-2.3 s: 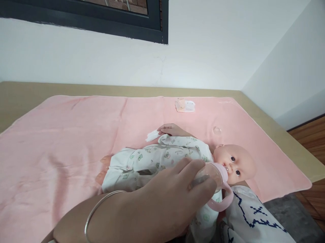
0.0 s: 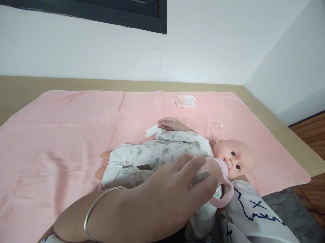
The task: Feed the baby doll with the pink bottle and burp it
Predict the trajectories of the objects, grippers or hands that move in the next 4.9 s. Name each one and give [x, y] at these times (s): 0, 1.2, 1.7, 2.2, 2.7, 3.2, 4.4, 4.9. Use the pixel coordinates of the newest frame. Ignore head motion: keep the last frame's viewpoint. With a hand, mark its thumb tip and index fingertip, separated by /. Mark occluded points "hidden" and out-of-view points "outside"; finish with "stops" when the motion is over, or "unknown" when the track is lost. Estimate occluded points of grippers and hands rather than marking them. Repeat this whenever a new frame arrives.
left hand: [193, 192]/[218, 185] [191, 186]/[214, 181] [194, 192]/[216, 183] [194, 193]/[215, 184] [195, 191]/[215, 184] [192, 186]/[211, 185] [195, 189]/[213, 184] [195, 192]/[214, 183]
right hand: [160, 124]/[156, 123] [161, 124]/[156, 123] [161, 124]/[156, 123] [159, 121]/[157, 122] [160, 123]/[156, 123] [198, 149]/[190, 153] [196, 149]/[189, 152] [196, 147]/[189, 152]

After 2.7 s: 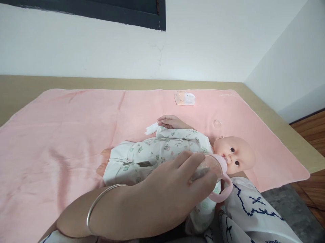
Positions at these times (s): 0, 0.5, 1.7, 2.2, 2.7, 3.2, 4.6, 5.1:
right hand: [160, 121]/[156, 122] [198, 146]/[190, 150] [196, 146]/[189, 150] [196, 145]/[189, 149] [200, 143]/[193, 149] [200, 145]/[191, 149] unknown

